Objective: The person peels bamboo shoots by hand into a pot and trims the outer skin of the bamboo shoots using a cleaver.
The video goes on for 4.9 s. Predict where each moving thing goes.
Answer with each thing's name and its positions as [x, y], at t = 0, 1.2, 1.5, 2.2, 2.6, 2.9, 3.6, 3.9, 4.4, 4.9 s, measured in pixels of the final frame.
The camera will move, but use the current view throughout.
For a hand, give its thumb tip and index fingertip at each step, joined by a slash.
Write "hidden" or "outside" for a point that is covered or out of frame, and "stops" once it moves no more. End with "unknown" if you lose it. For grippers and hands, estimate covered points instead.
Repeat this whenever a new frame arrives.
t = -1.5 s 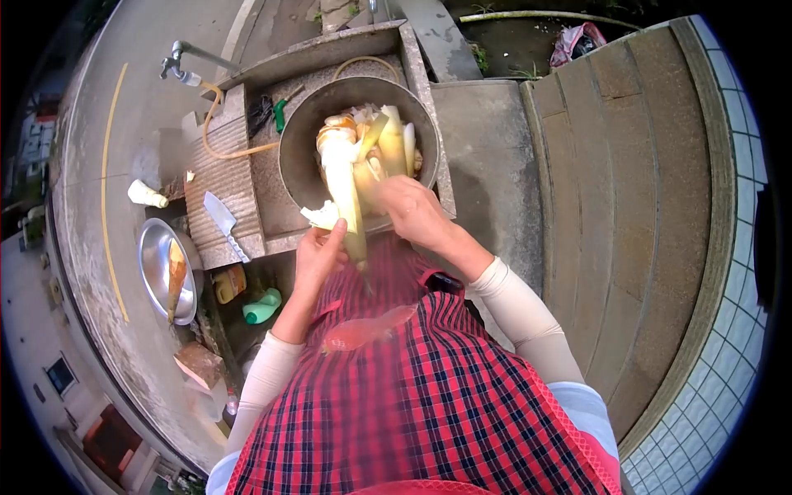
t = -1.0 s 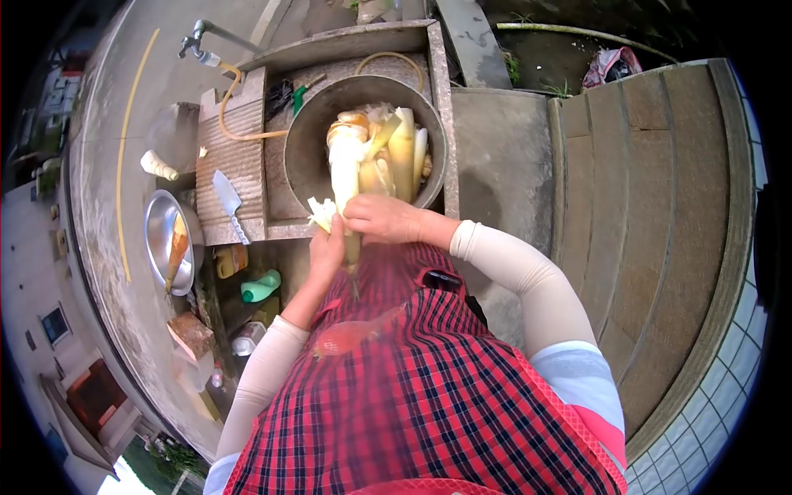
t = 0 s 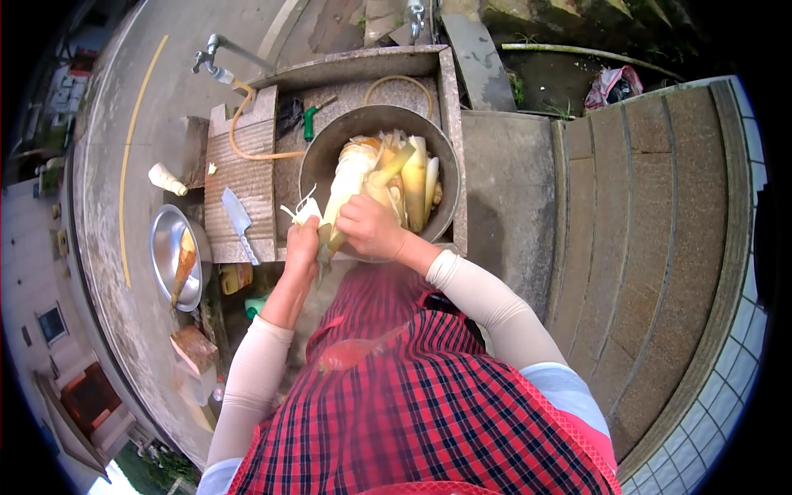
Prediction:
large bamboo shoot: [348, 183] [356, 187] [351, 199] [344, 190] [349, 202] [352, 202] [354, 200] [354, 200] [354, 200] hidden
pale yellow bamboo husk: hidden [374, 246] [408, 248] [467, 250] [399, 158] [395, 167] [395, 167] [395, 167] hidden hidden
left hand: [313, 213]/[323, 225] [346, 258]/[371, 267] [314, 254]/[336, 271] [343, 201]/[353, 206] [332, 226]/[337, 225] [361, 228]/[346, 230] [217, 395]/[217, 400] [517, 440]/[520, 442] [536, 421]/[538, 417] [506, 446]/[507, 443]
right hand: [346, 234]/[347, 226] [380, 272]/[391, 249] [404, 275]/[398, 252] [437, 296]/[430, 290] [402, 217]/[393, 212] [428, 231]/[418, 227] unknown

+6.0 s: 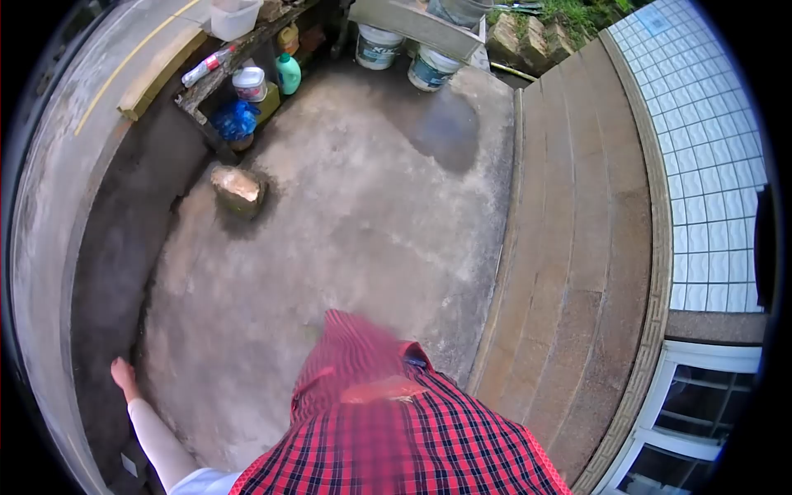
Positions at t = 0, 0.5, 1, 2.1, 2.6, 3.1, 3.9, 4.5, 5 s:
clear plastic container: [234, 15] [234, 15] [234, 15] [234, 15] [234, 15] [236, 10] [316, 448] [507, 200] [566, 80]
left hand: [125, 355]/[129, 358] [327, 339]/[327, 342] unknown
right hand: [562, 410]/[557, 414] [546, 231]/[540, 235] unknown

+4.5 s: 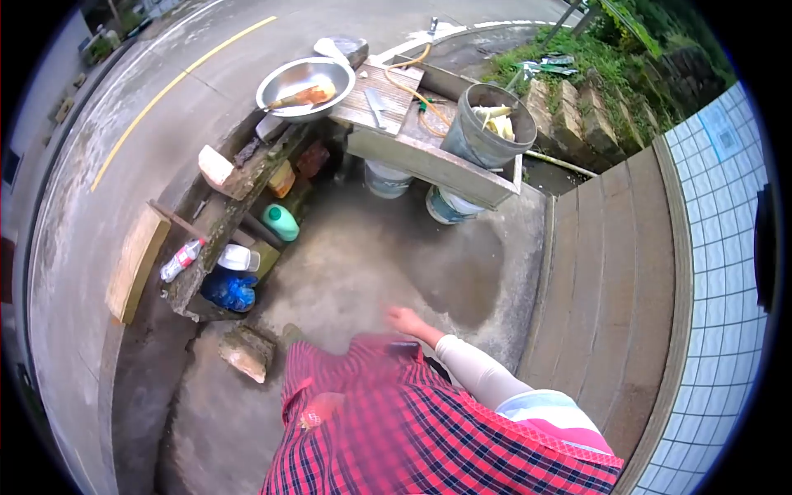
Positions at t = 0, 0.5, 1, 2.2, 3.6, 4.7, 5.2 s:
clear plastic container: outside [594, 378] [69, 250] [188, 204] hidden [189, 206] [189, 206]
left hand: [181, 414]/[185, 414] [571, 360]/[572, 355] [89, 282]/[91, 282] [180, 226]/[187, 238] [486, 115]/[478, 117] [498, 122]/[504, 128] [509, 124]/[511, 128]
right hand: [389, 317]/[388, 314] [458, 433]/[455, 433] [444, 371]/[443, 371] [420, 307]/[423, 306] [499, 110]/[495, 106] [518, 112]/[507, 120] [513, 113]/[508, 120]

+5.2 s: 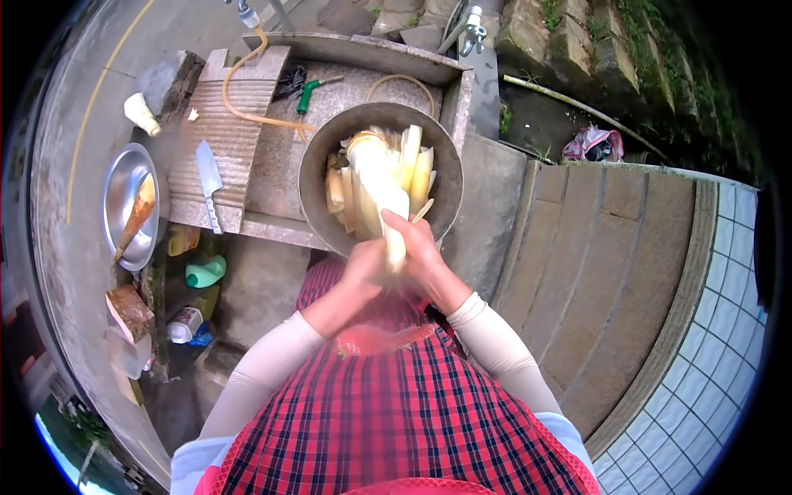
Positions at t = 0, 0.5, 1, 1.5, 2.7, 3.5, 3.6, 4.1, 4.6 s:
large bamboo shoot: [377, 183] [383, 170] [363, 178] [322, 192] [368, 215] [372, 199] [367, 198] [372, 210] [371, 210]
steel cleaver: [209, 177] [209, 177] [209, 177] [209, 177] [209, 177] [200, 170] [207, 164] [421, 173] [365, 183]
pointed bamboo husk tip: hidden [430, 232] [479, 230] [422, 173] stops
left hand: [384, 231]/[391, 237] [412, 184]/[410, 185] [376, 186]/[376, 192] [324, 242]/[320, 240] [358, 264]/[334, 230] [349, 250]/[338, 223] [351, 242]/[341, 214] [363, 253]/[348, 216] [172, 129]/[162, 133]
right hand: [393, 210]/[388, 212] [423, 219]/[436, 208] [471, 205]/[474, 194] [419, 221]/[422, 214] [295, 187]/[288, 180] [205, 200]/[211, 179] [214, 187]/[217, 160] [399, 224]/[404, 224] [367, 227]/[384, 237]

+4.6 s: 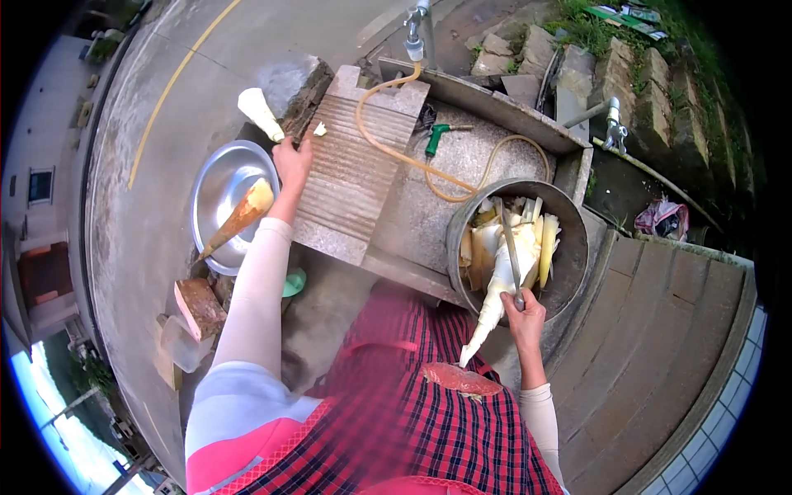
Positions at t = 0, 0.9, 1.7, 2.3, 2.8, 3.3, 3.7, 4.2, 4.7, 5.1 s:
large bamboo shoot: [505, 278] [505, 278] [505, 278] [479, 266] [475, 258] [487, 289] [498, 289] [506, 287] [495, 281] [496, 280]
small peeled bamboo shoot: [260, 114] [400, 221] [408, 181] [406, 190] stops
steel cleaver: [511, 254] [501, 249] [509, 248] [572, 291] [577, 310] [574, 299] [532, 295] [501, 313] [547, 262] [521, 274]
left hand: [309, 143]/[293, 142] [389, 234]/[392, 230] [418, 214]/[405, 202] [499, 299]/[475, 259] [502, 296]/[479, 249] [505, 303]/[509, 305] [513, 325]/[511, 317] [516, 338]/[511, 330] [506, 299]/[505, 309] [508, 280]/[513, 296]
right hand: [507, 295]/[518, 305] [500, 291]/[512, 299] [504, 292]/[512, 295] [556, 328]/[556, 322] [568, 349]/[566, 344] [567, 329]/[572, 317] [546, 334]/[554, 313] [530, 343]/[533, 320] [544, 302]/[547, 289] [532, 316]/[541, 297]

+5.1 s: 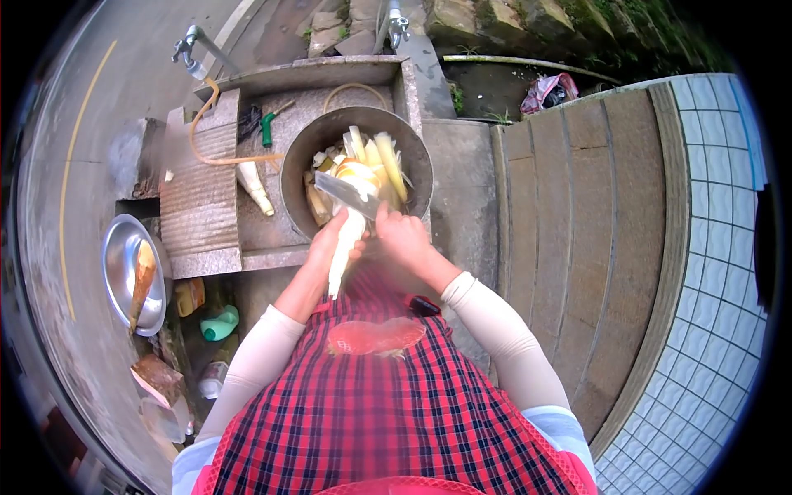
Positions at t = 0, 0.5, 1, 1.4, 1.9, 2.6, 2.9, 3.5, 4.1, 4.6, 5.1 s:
large bamboo shoot: [351, 218] [339, 210] [335, 219] [336, 220] [327, 211] [332, 213] [331, 218] [323, 216] [330, 216] [332, 218] [326, 224]
steel cleaver: [348, 197] [331, 174] [358, 170] [337, 174] [368, 166] [332, 200] [333, 193] [374, 168] [334, 193] [322, 206] [375, 176]
left hand: [340, 209]/[359, 221] [330, 200]/[351, 214] [325, 207]/[345, 219] [333, 208]/[346, 221] [315, 207]/[336, 218] [323, 201]/[340, 213] [320, 200]/[338, 215] [306, 203]/[333, 217] [317, 200]/[339, 213] [321, 205]/[338, 218] [311, 204]/[337, 220]
right hand: [387, 230]/[386, 208] [371, 199]/[374, 185] [394, 202]/[396, 193] [371, 203]/[375, 186] [376, 185]/[382, 188] [376, 232]/[372, 207] [371, 224]/[369, 201] [383, 191]/[388, 198] [372, 231]/[372, 207] [367, 233]/[367, 205] [381, 197]/[383, 200]

